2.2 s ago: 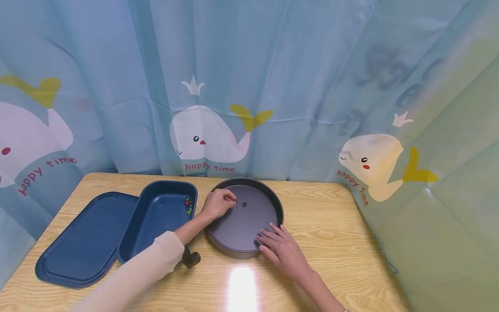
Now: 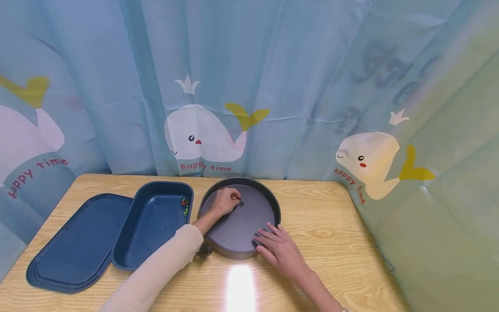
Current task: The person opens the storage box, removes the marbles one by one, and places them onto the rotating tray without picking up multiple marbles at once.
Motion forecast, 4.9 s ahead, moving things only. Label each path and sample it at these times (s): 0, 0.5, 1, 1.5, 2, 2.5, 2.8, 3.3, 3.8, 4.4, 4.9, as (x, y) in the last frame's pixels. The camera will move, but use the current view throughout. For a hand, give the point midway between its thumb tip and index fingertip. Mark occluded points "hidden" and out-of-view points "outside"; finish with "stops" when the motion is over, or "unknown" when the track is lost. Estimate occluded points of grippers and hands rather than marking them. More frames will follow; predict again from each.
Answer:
red glass marble: (239, 200) (240, 201) (239, 201) (238, 203) (239, 204) (218, 243) stops
left hand: (239, 200) (239, 200) (239, 200) (238, 199) (238, 199) (237, 187) (220, 181) (184, 188) (180, 194) (182, 199) (181, 199)

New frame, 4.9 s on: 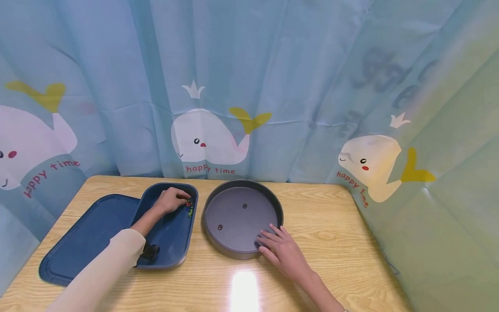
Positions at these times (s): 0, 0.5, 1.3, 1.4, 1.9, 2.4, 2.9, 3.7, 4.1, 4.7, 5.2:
green glass marble: hidden (187, 202) (181, 200) (180, 199) (184, 189) (206, 190) (227, 194) (239, 197) (240, 199) stops
left hand: (186, 200) (184, 201) (180, 201) (180, 199) (183, 187) (206, 189) (228, 194) (239, 198) (240, 199) (241, 202) (242, 203)

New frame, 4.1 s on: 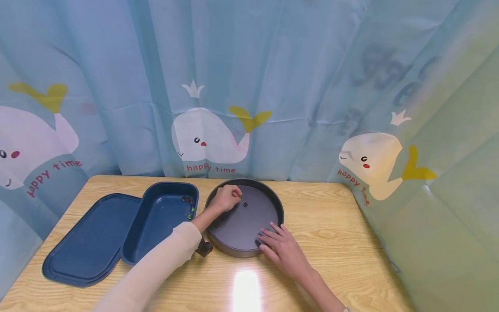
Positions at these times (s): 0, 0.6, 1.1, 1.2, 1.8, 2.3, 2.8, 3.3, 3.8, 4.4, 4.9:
left hand: (241, 198) (242, 201) (242, 202) (243, 202) (243, 202) (242, 202) (242, 202) (243, 197) (238, 185) (206, 182) (191, 195)

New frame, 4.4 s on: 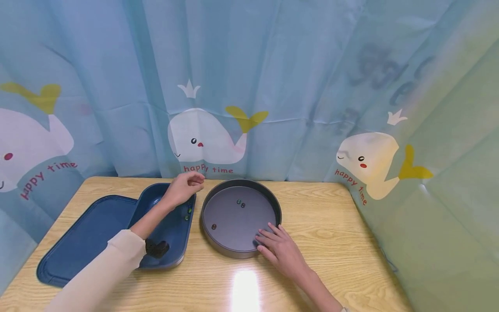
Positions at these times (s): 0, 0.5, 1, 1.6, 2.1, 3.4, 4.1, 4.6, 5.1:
yellow glass marble: (186, 218) (186, 218) (186, 218) (186, 218) (187, 218) (197, 192) (222, 189) (232, 195) (235, 200)
left hand: (203, 183) (188, 196) (188, 210) (184, 216) (186, 219) (196, 192) (222, 189) (231, 195) (236, 199)

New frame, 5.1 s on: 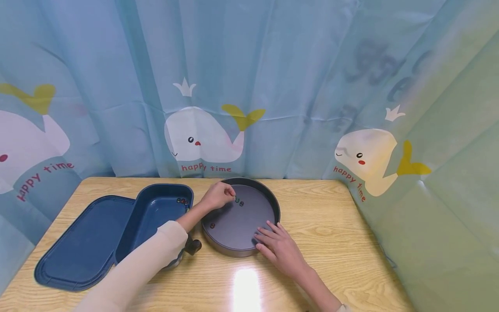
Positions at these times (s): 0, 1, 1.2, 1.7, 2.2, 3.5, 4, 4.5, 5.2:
yellow glass marble: (233, 198) (236, 205) (236, 206) (237, 207) (237, 207) (210, 226) stops
left hand: (234, 198) (236, 207) (235, 207) (237, 207) (237, 207) (206, 186) (180, 195) (177, 199) (178, 202)

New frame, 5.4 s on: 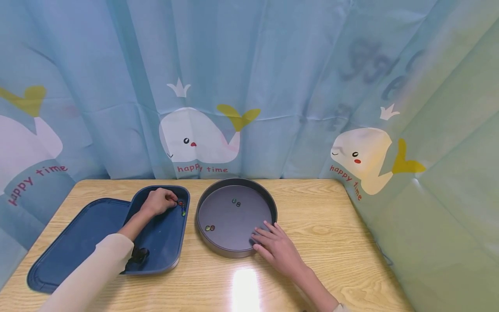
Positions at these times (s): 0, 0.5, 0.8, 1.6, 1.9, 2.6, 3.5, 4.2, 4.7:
dark glass marble: (175, 202) (175, 198) (178, 194) (213, 196) (221, 197) (231, 204) (235, 208) stops
left hand: (174, 203) (175, 199) (177, 194) (213, 196) (220, 199) (230, 204) (234, 209) stops

